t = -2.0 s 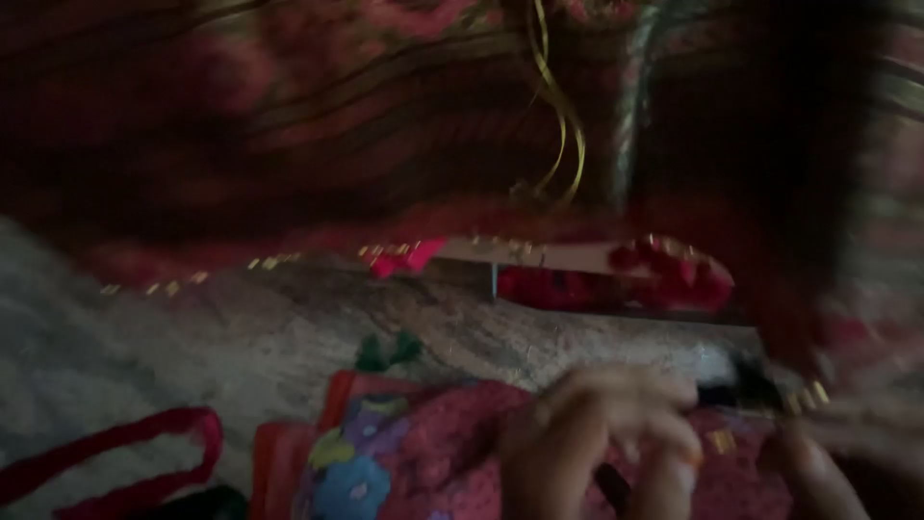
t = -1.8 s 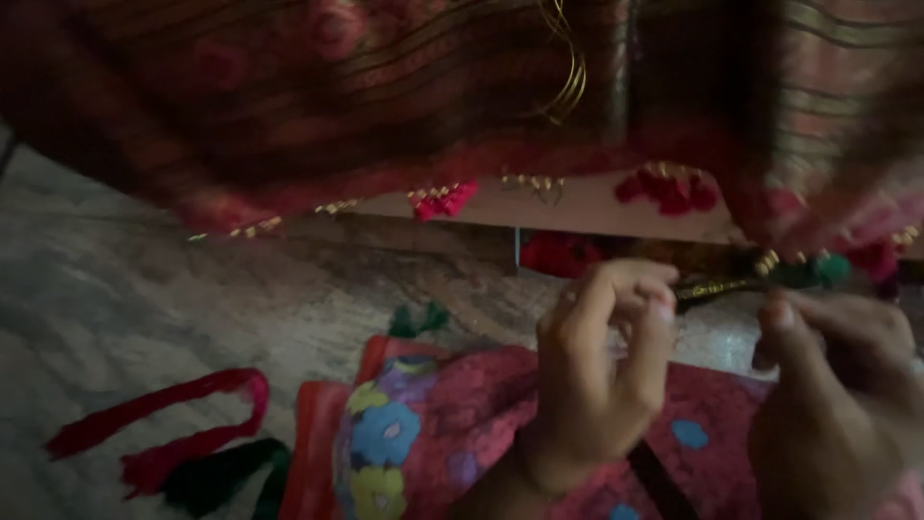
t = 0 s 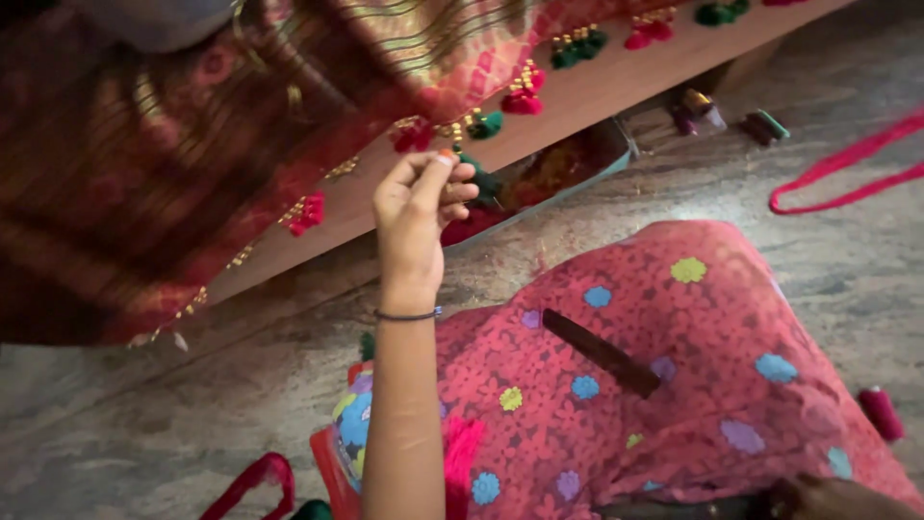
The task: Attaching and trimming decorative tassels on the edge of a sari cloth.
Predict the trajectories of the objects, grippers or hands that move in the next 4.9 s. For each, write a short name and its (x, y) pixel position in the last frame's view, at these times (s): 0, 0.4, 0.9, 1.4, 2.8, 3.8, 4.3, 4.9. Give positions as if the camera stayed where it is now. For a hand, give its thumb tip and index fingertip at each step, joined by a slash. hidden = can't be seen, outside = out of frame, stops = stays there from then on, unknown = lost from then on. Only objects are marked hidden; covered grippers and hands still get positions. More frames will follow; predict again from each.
large black-handled scissors: (700, 508) (709, 473) (606, 259) (589, 234) (640, 180) (580, 152) (577, 153) (691, 302)
green silk thread bundle with needle: (478, 182) (455, 215) (451, 197) (430, 200) (432, 222) (460, 230) (456, 211) (448, 229)
red and gold sari with tassels: (339, 79) (343, 62) (351, 63) (355, 62) (334, 62) (352, 56) (346, 54) (301, 91)
left hand: (437, 160)/(447, 162) (420, 182)/(427, 181) (415, 184)/(421, 185) (417, 182)/(423, 184) (444, 190)/(463, 187) (459, 190)/(478, 186) (459, 186)/(481, 188) (439, 205)/(456, 200)
right hand: outside/(761, 513) (811, 476)/(804, 483) (650, 321)/(661, 310) (633, 292)/(651, 289) (713, 255)/(748, 218) (672, 222)/(646, 146) (673, 224)/(683, 156) (727, 358)/(754, 336)

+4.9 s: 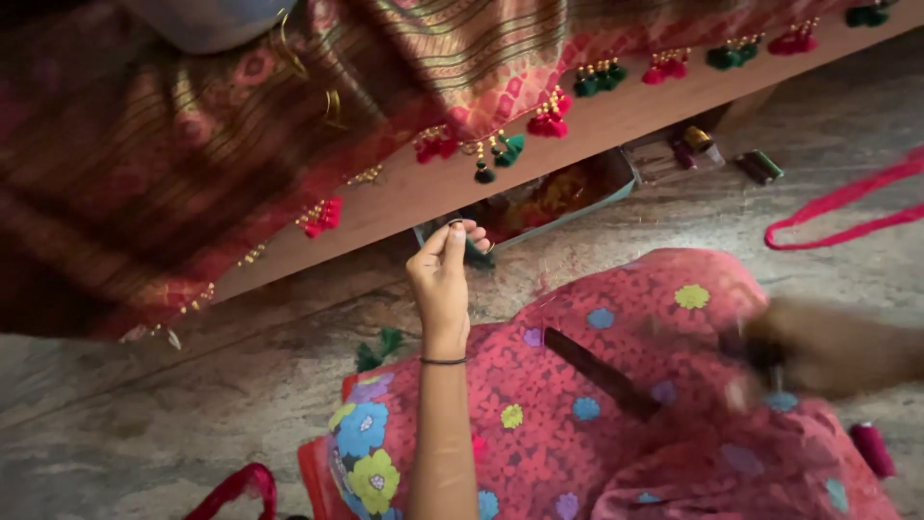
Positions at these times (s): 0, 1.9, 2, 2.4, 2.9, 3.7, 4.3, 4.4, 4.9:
large black-handled scissors: (707, 341) (616, 497) stops
green silk thread bundle with needle: (474, 253) (665, 305) stops
red and gold sari with tassels: (397, 65) (397, 65) (397, 65) (397, 65) (397, 65) (358, 75) (413, 53) (419, 47) (434, 31)
left hand: (456, 226)/(472, 223) (454, 175)/(450, 150) (471, 173)/(471, 159) (461, 183)/(470, 160) (474, 181)/(481, 162) (461, 186)/(469, 171) (494, 135)/(507, 128) (510, 135)/(527, 123) (523, 113)/(526, 112)

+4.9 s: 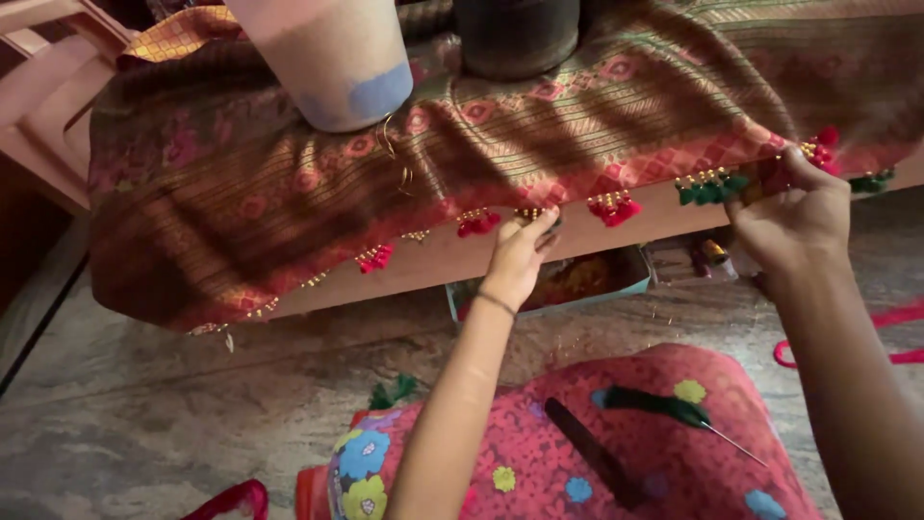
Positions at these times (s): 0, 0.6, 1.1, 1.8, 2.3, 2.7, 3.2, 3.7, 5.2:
dark brown comb: (593, 452) (593, 452) (593, 452) (593, 452) (585, 445) (579, 440) (717, 463) (663, 432) (898, 497)
green silk thread bundle with needle: (658, 404) (658, 404) (608, 406) (623, 406) (599, 382) (580, 364) (637, 385) (624, 424) (633, 414)
red and gold sari with tassels: (484, 142) (423, 217) stops
left hand: (547, 213)/(550, 213) (550, 332)/(561, 318) (657, 447)/(657, 419) (651, 392)/(650, 386) (545, 390)/(555, 383) (575, 325)/(586, 326) (620, 396)/(632, 399) (597, 431)/(607, 438) (630, 482)/(644, 473)
right hand: (796, 145)/(783, 144) (703, 429)/(708, 411) (668, 454)/(655, 426) (640, 467)/(640, 448) (553, 480)/(554, 448) (628, 493)/(629, 459) (722, 477)/(715, 482) (675, 450)/(680, 447) outside

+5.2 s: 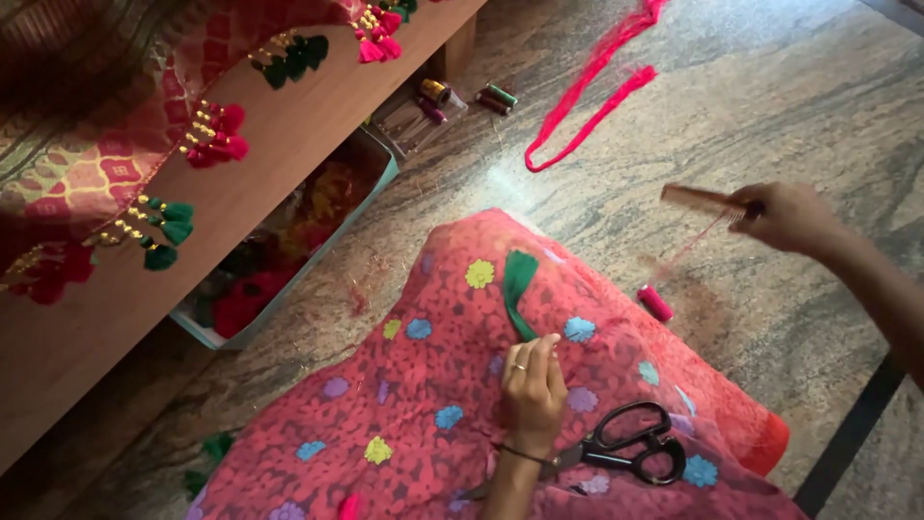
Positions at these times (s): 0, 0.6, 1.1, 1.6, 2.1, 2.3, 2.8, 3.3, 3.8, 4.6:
dark brown comb: (713, 204) (567, 322) (474, 403) stops
green silk thread bundle with needle: (517, 293) (474, 311) (376, 372) (389, 378) (377, 381) (364, 380) (305, 386) (304, 353) (308, 367) (293, 364)
red and gold sari with tassels: (65, 94) (65, 94) (65, 94) (65, 94) (65, 94) (65, 94) (120, 270) (118, 278) (116, 274) (94, 289)
left hand: (551, 353)/(555, 336) (438, 322)/(447, 307) (354, 354)/(355, 342) (273, 324)/(272, 313) (259, 322)/(252, 304) (262, 317)/(269, 306) (254, 340)/(263, 330) (282, 344)/(260, 338) (255, 339)/(260, 334) (248, 361)/(257, 359)
right hand: (733, 230)/(737, 199) (612, 333)/(587, 310) (370, 330)/(364, 325) (372, 321)/(367, 318) (363, 339)/(362, 339) (366, 347)/(363, 347) (282, 354)/(264, 336) (278, 325)/(269, 317) (276, 335)/(264, 325) (267, 335)/(251, 331)

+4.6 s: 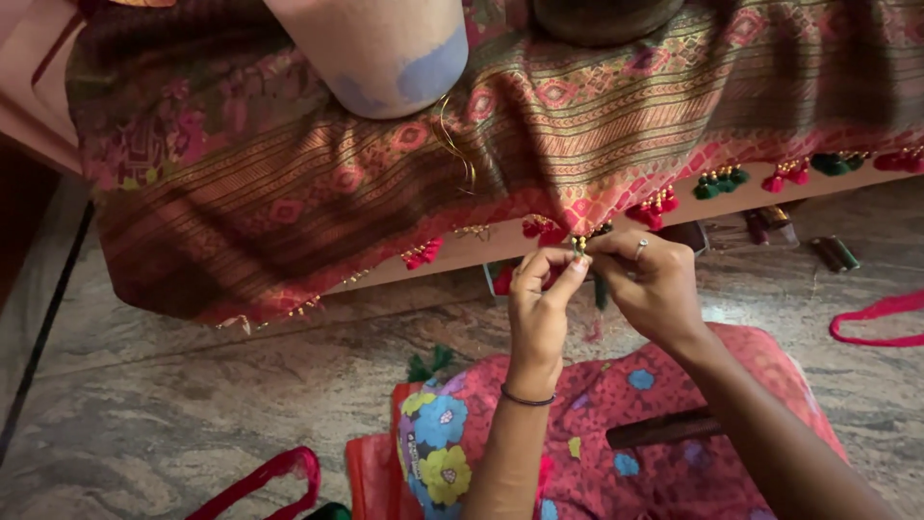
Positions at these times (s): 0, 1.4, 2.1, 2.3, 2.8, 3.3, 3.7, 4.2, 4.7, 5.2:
green silk thread bundle with needle: (599, 289) (592, 287) (595, 291) (594, 290) (594, 303) (604, 257) (602, 274) (619, 257) (609, 212) (612, 200)
left hand: (582, 263)/(583, 266) (581, 264)/(583, 267) (579, 265)/(583, 267) (580, 265)/(583, 266) (584, 261)/(579, 267) (604, 263)/(602, 219) (623, 260)/(633, 237) (609, 252)/(626, 221) (593, 249)/(614, 244) (596, 257)/(610, 241)
right hand: (598, 254)/(591, 244) (592, 254)/(589, 246) (590, 256)/(586, 249) (592, 255)/(588, 246) (589, 260)/(588, 249) (636, 239)/(630, 234) (644, 233)/(641, 225) (631, 213)/(623, 204) (667, 119)/(657, 114) (690, 73)/(691, 62)

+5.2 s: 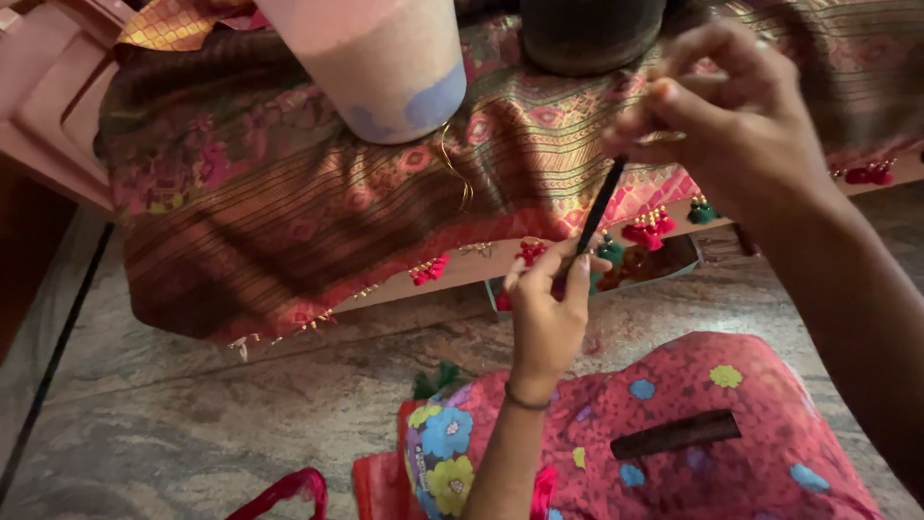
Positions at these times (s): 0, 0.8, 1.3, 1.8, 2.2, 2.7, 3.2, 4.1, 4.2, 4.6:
dark brown comb: (676, 435) (676, 435) (676, 435) (676, 435) (676, 435) (676, 435) (676, 435) (676, 435) (676, 435) (671, 408)
green silk thread bundle with needle: (599, 207) (580, 281) (609, 300) (612, 300) (606, 288) (635, 291) (588, 293) (595, 280) (598, 287) (594, 277)
left hand: (587, 261)/(600, 246) (573, 264)/(564, 265) (576, 274)/(565, 260) (549, 252)/(557, 252) (582, 244)/(614, 245) (590, 261)/(606, 258) (582, 263)/(600, 261) (586, 251)/(601, 246) stops
right hand: (663, 86)/(664, 77) (607, 327)/(602, 323) (594, 266)/(578, 273) (604, 276)/(588, 287) (610, 276)/(593, 288) (672, 336)/(658, 345) (613, 342)/(603, 331) (594, 276)/(584, 272) (600, 291)/(596, 278) (674, 422)/(665, 411)

